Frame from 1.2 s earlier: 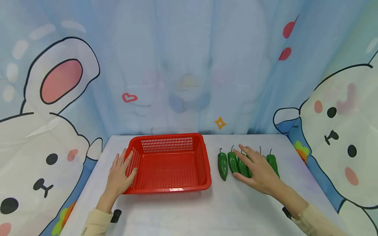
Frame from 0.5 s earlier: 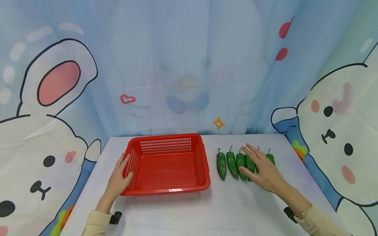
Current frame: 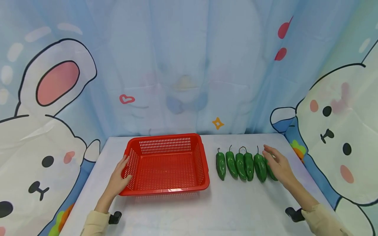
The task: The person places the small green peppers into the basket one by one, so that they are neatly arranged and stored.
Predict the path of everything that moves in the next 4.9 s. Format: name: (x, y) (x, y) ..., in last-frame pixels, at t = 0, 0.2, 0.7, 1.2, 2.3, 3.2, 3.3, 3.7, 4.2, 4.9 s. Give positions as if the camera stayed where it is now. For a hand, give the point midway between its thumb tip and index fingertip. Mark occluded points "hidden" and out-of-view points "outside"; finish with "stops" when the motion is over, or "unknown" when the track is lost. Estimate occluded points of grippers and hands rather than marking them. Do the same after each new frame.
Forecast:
small green pepper: (271, 170) (271, 170) (271, 170) (271, 170) (267, 166) (269, 165) (269, 165) (268, 162) (256, 155) (229, 153)
right hand: (272, 147) (281, 147) (286, 151) (282, 159) (281, 165) (283, 163) (283, 162) (281, 157) (270, 150) (248, 145)

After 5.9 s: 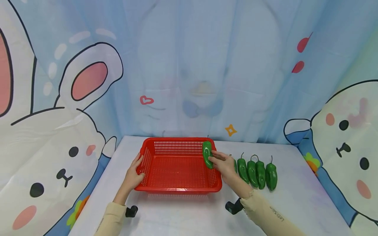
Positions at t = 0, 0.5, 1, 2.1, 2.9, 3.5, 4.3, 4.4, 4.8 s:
small green pepper: (207, 154) (183, 158) (164, 163) (156, 167) (152, 172) stops
right hand: (220, 153) (196, 157) (177, 162) (168, 166) (166, 170) (169, 165) (229, 149) (241, 149) (285, 157)

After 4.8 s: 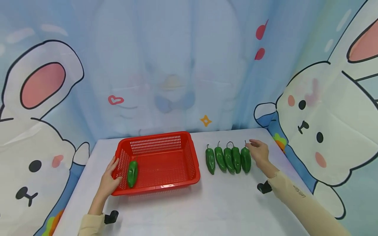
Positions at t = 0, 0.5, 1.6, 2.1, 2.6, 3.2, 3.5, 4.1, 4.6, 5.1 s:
small green pepper: (246, 159) (246, 159) (245, 159) (246, 154) (242, 146) (219, 141) (205, 141) (186, 144) (163, 154) (149, 161)
right hand: (256, 141) (262, 149) (257, 152) (258, 148) (256, 140) (233, 134) (219, 132) (200, 136) (177, 144) (163, 150)

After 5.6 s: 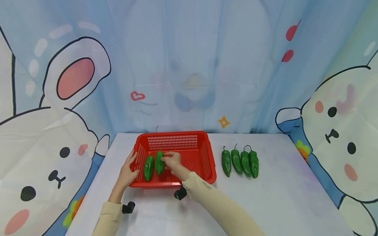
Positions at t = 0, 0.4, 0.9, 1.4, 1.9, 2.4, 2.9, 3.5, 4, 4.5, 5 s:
small green pepper: (159, 163) (157, 168) stops
right hand: (174, 155) (171, 159) (170, 161) (170, 161) (172, 159) (176, 152) (185, 143) (208, 139) (238, 139) (258, 145) (267, 151)

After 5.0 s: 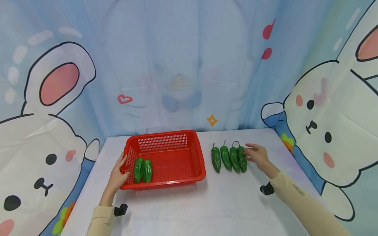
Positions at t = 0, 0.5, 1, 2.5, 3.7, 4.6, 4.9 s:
small green pepper: (242, 159) (244, 157) (241, 157) (241, 159) (238, 145) (221, 141) (210, 141)
right hand: (254, 146) (256, 148) (253, 151) (253, 153) (252, 140) (235, 134) (224, 134)

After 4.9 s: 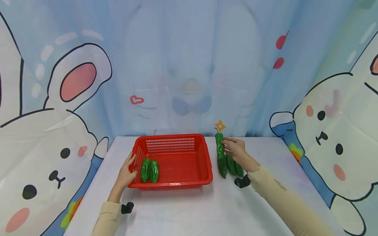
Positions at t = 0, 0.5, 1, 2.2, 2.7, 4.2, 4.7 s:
small green pepper: (220, 145) (200, 148) (179, 153) (162, 167) (161, 169) stops
right hand: (232, 139) (213, 142) (193, 147) (174, 159) (174, 161) (176, 157) (180, 152)

